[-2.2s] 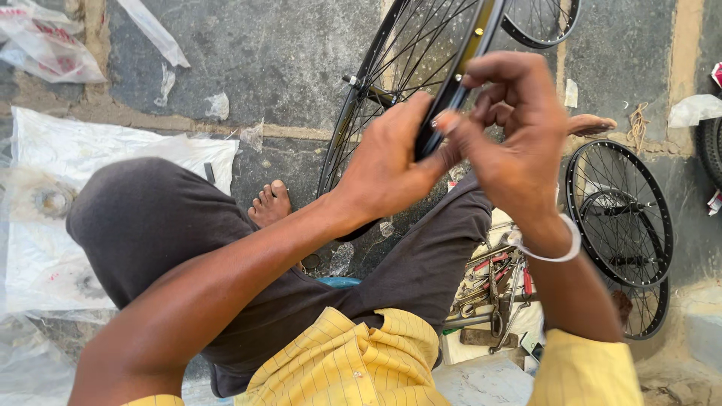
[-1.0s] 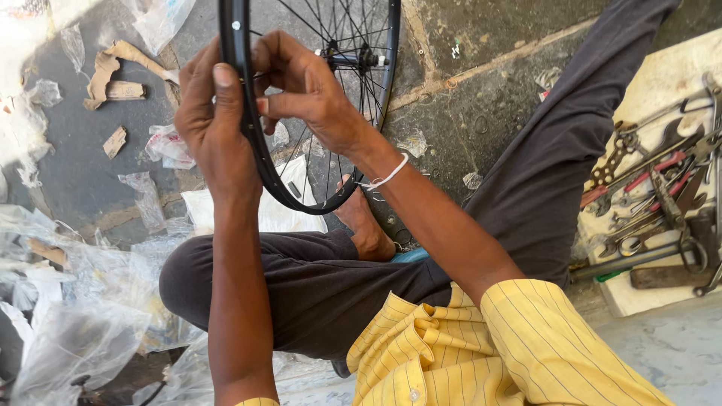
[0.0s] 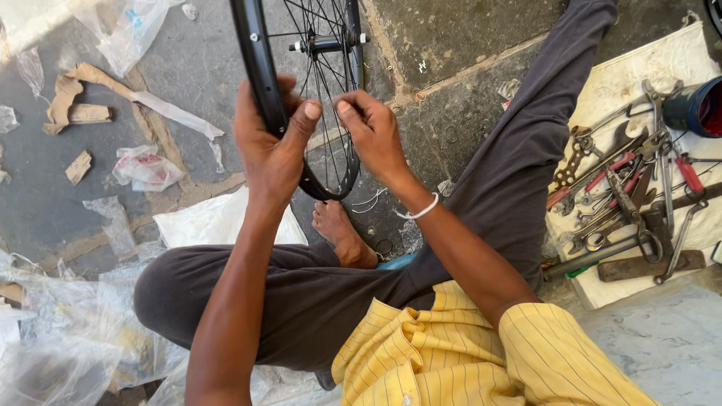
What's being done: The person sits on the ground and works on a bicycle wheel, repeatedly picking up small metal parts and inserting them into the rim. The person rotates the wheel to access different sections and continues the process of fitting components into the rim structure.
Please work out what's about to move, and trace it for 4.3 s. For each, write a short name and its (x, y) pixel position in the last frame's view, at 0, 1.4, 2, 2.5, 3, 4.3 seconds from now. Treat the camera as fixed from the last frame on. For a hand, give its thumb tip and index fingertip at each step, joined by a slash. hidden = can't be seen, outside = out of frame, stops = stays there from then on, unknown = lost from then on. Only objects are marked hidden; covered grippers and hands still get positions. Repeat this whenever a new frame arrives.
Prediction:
black spoked bicycle wheel: (310, 56) (289, 33) (318, 52) (309, 72) (290, 70) (314, 63)
left hand: (315, 104)/(287, 82) (327, 112)/(290, 96) (380, 106)/(345, 99) (372, 117)/(341, 99) (271, 74)/(278, 45) (250, 71)/(255, 44)
right hand: (343, 107)/(337, 106) (445, 69)/(438, 59) (373, 57)/(360, 53) (345, 108)/(323, 69) (303, 74)/(278, 56) (287, 86)/(272, 74)

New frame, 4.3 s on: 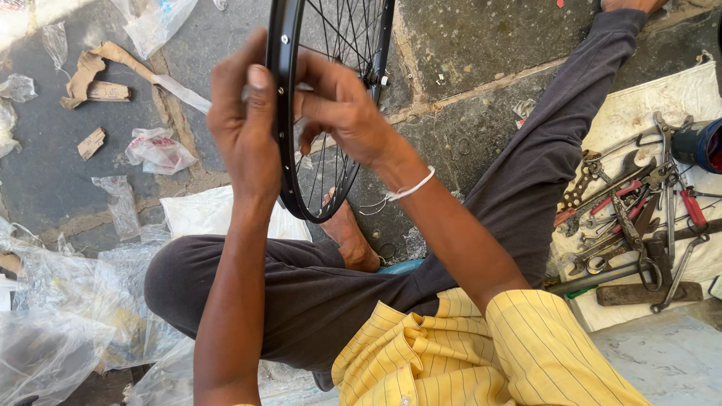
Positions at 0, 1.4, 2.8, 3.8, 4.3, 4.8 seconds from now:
black spoked bicycle wheel: (327, 73) (336, 46) (334, 60) (320, 57) (321, 60) (344, 43)
left hand: (262, 77)/(268, 49) (390, 125)/(355, 112) (332, 86)/(319, 43) (309, 90)/(307, 44) (309, 87)/(303, 41) (367, 113)/(342, 73)
right hand: (298, 94)/(282, 80) (434, 80)/(435, 69) (362, 83)/(344, 73) (342, 82)/(324, 64) (338, 94)/(319, 64) (382, 95)/(372, 84)

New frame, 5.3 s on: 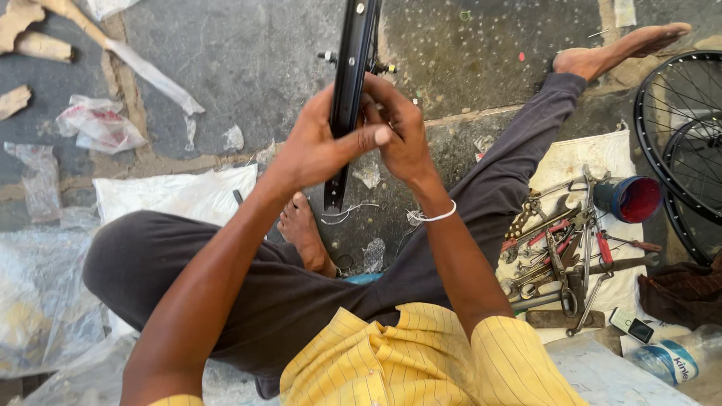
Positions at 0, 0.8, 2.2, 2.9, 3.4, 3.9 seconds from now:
black spoked bicycle wheel: (354, 68) (365, 54) (378, 71) (371, 58) (330, 101) (340, 94)
left hand: (386, 126)/(370, 84) (405, 138)/(375, 130) (383, 109)/(375, 77) (356, 116)/(354, 77) (339, 134)/(290, 70) (374, 164)/(336, 129)
right hand: (376, 106)/(373, 80) (423, 100)/(418, 109) (406, 107)/(385, 96) (377, 120)/(355, 93) (423, 111)/(424, 104) (410, 133)/(414, 129)

